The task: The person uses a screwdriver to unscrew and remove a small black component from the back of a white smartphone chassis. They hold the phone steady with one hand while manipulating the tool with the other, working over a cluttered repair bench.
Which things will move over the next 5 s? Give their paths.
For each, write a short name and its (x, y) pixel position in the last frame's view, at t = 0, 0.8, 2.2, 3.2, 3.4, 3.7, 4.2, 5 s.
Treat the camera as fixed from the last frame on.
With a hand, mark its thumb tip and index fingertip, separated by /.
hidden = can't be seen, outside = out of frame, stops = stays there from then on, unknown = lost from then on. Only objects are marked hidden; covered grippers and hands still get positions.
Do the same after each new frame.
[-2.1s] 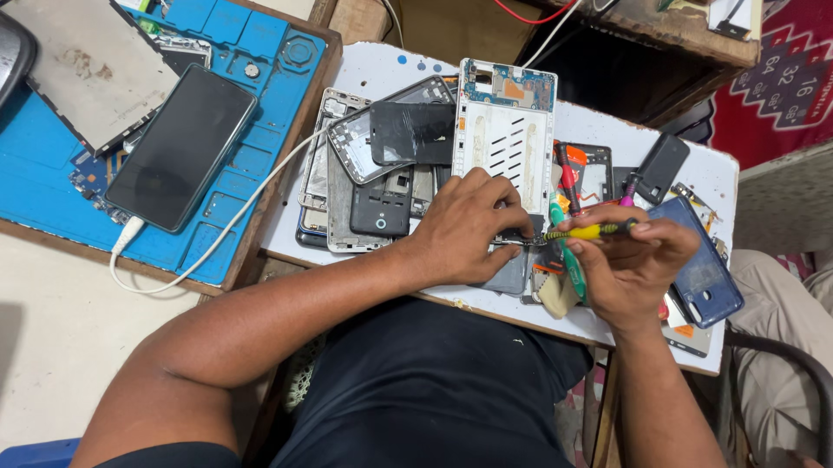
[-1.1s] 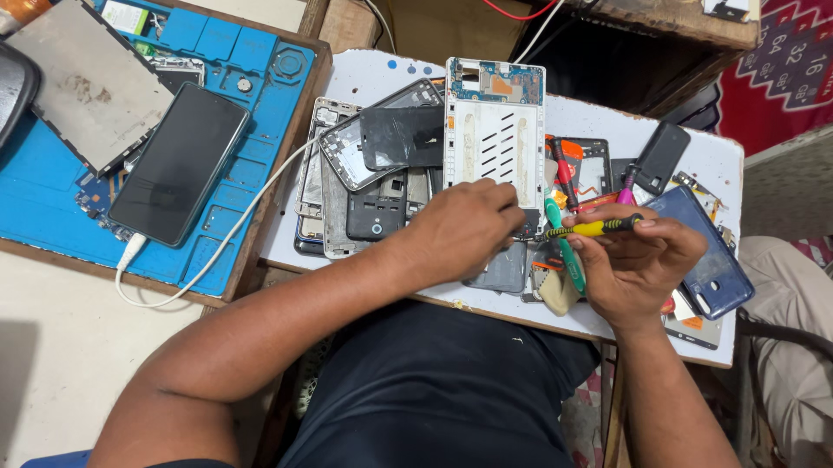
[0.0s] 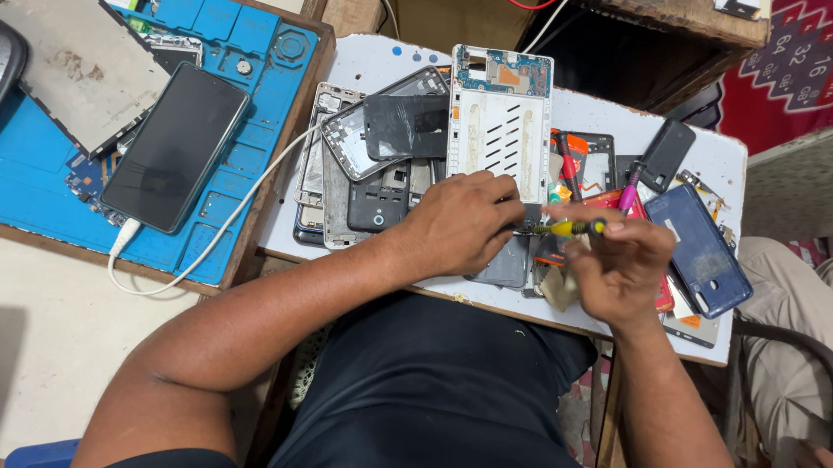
yellow and black screwdriver: (565, 227) (597, 223) (607, 222) (585, 224) stops
left hand: (506, 238)/(514, 220) (520, 237)/(522, 220) (513, 241)/(518, 207) (500, 248)/(518, 203) (496, 250)/(518, 203) (492, 269)/(520, 203) (496, 312)/(514, 204) (506, 232)/(521, 222)
right hand: (566, 241)/(614, 225) (587, 226)/(649, 218) (593, 223)/(655, 220) (574, 233)/(634, 220) (571, 233)/(626, 222) (566, 245)/(633, 224) (579, 220)/(640, 212) (576, 243)/(639, 223)

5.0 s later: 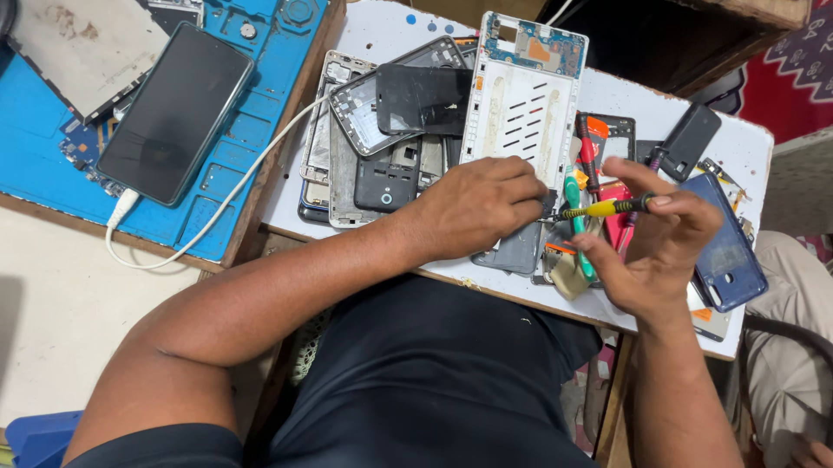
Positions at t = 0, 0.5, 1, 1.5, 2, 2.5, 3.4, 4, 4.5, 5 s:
yellow and black screwdriver: (601, 208) (605, 211) (609, 212) (628, 209) (628, 208) (635, 198) (630, 196) (643, 191) (592, 216) (578, 226)
left hand: (516, 215)/(533, 205) (525, 218)/(532, 213) (527, 220)/(529, 214) (528, 224)/(532, 215) (526, 226)/(533, 217) (528, 226)/(533, 215) (542, 231)/(542, 214) (485, 214)/(502, 189) (467, 225)/(505, 180) (467, 213)/(505, 181)
right hand: (590, 228)/(660, 210) (592, 225)/(657, 204) (596, 215)/(663, 200) (609, 211)/(683, 208) (609, 211)/(680, 206) (614, 200)/(684, 195) (615, 196)/(684, 187) (629, 195)/(699, 176) (579, 219)/(644, 215) (567, 223)/(635, 223)

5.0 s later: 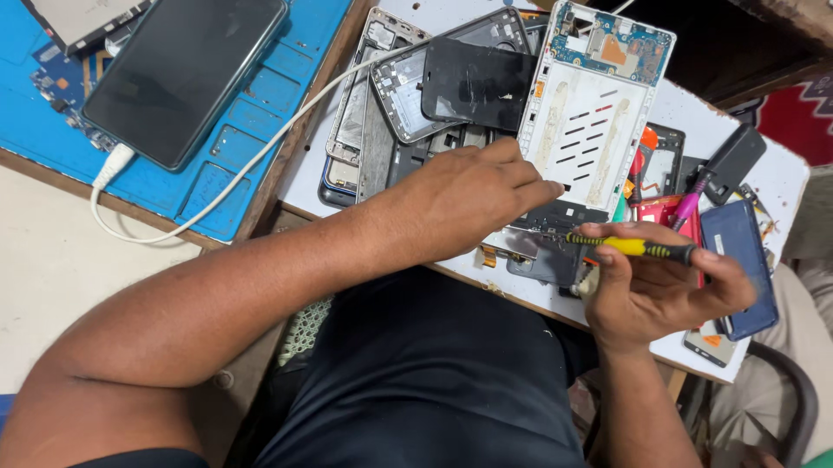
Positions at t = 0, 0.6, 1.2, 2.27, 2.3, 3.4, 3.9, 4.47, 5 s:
yellow and black screwdriver: (626, 246) (602, 216) (599, 225) (567, 239) (564, 241) (564, 237) (574, 236) (581, 215) (567, 241)
white smartphone chassis: (586, 124) (568, 115) (568, 113) (569, 114) (570, 114) (570, 114) (530, 99) (531, 108) (528, 109)
left hand: (505, 209)/(556, 181) (508, 230)/(526, 199) (508, 211)/(514, 206) (502, 209)/(502, 206) (501, 209)/(502, 206) (502, 205)/(501, 202) (498, 204)/(495, 202) (498, 204)/(495, 201) (497, 211)/(497, 203)
right hand: (613, 240)/(696, 256) (587, 215)/(663, 229) (580, 221)/(656, 240) (544, 239)/(617, 253) (540, 242)/(615, 254) (536, 228)/(602, 257) (565, 228)/(629, 246) (571, 231)/(638, 225) (557, 240)/(634, 245)

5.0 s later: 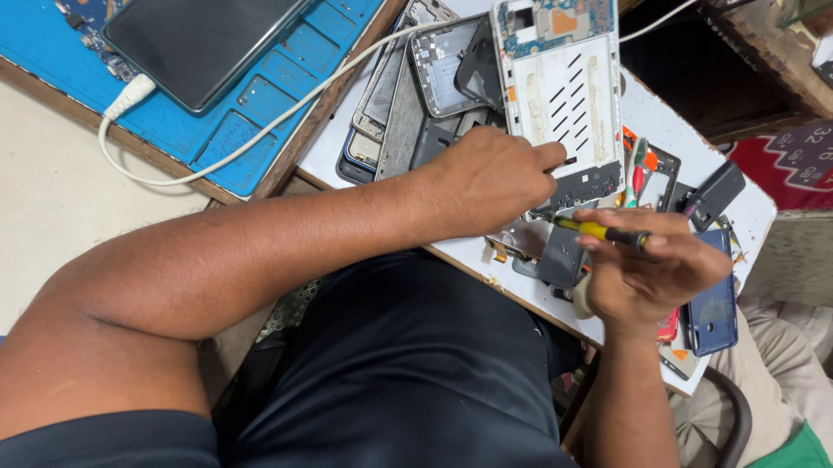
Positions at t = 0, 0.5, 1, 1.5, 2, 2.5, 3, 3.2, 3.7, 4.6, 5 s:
yellow and black screwdriver: (594, 229) (595, 224) (593, 222) (617, 220) (619, 224) (614, 221) (660, 207) (660, 206) (683, 193) (736, 251) (707, 256)
white smartphone chassis: (565, 99) (558, 97) (561, 97) (557, 99) (560, 96) (561, 99) (558, 100) (558, 100) (590, 91) (588, 98) (594, 91)
left hand: (518, 196)/(519, 189) (507, 215)/(542, 183) (538, 230)/(555, 196) (528, 223)/(549, 194) (529, 215)/(549, 201) (528, 214)/(549, 200) (527, 219)/(550, 203) (544, 225)/(549, 209) (585, 218)/(611, 176) (534, 205)/(538, 180) (533, 207)/(545, 158)
right hand: (580, 228)/(662, 236) (578, 233)/(650, 236) (573, 232)/(637, 218) (595, 224)/(678, 216) (597, 237)/(681, 227) (597, 234)/(675, 221) (626, 203)/(723, 206) (630, 203)/(729, 205) (659, 192)/(746, 195) (712, 253)/(727, 253) (680, 260)/(774, 266)

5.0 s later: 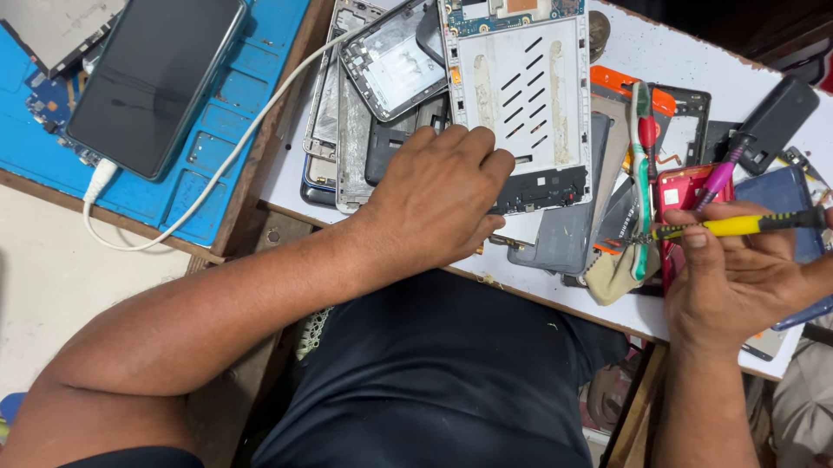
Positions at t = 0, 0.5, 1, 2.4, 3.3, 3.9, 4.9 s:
yellow and black screwdriver: (731, 226) (717, 226) (717, 222) (680, 137) (607, 221) (605, 231) (550, 245)
white smartphone chassis: (519, 91) (515, 95) (511, 103) (529, 110) (538, 112) (535, 113) (527, 115)
left hand: (492, 225)/(488, 173) (483, 226)/(475, 168) (466, 221)/(472, 167) (454, 224)/(483, 180) (478, 210)/(506, 182) (480, 205)/(489, 199) (478, 212)/(490, 197)
right hand: (699, 237)/(822, 224) (692, 241)/(813, 225) (684, 240)/(803, 220) (643, 157)/(740, 95) (580, 212)/(672, 223) (580, 228)/(669, 238) (538, 250)/(592, 259)

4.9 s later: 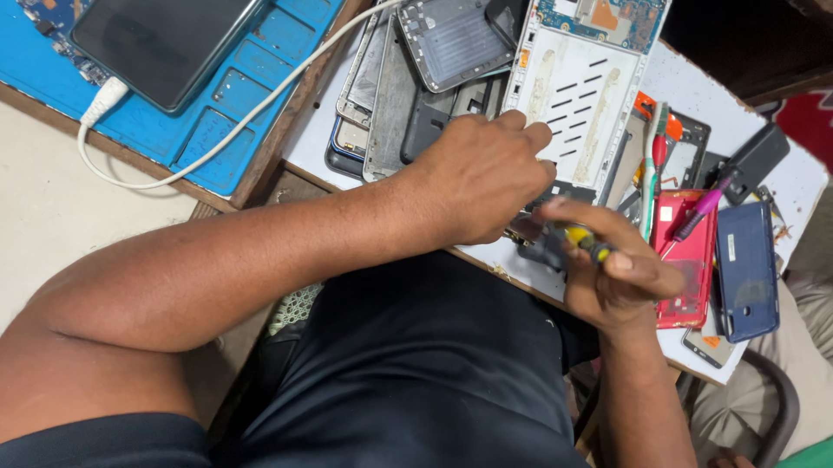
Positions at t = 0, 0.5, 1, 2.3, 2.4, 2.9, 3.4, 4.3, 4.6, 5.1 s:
yellow and black screwdriver: (579, 238) (620, 240) (620, 219) (622, 227) (616, 227) (627, 224) (662, 222) (686, 200) (735, 200) (655, 199)
left hand: (507, 195)/(520, 182) (522, 221)/(546, 168) (530, 226)/(551, 192) (532, 228)/(549, 195) (532, 228)/(549, 195) (533, 230)/(549, 197) (534, 229)/(549, 200) (549, 223)/(558, 177) (531, 221)/(537, 174) (535, 212)/(538, 164)
right hand: (562, 242)/(623, 257) (590, 238)/(681, 248) (594, 223)/(682, 223) (590, 235)/(690, 229) (599, 228)/(674, 223) (609, 226)/(702, 233) (637, 217)/(732, 232) (666, 206)/(761, 203) (721, 208)/(804, 188) (640, 204)/(680, 180)

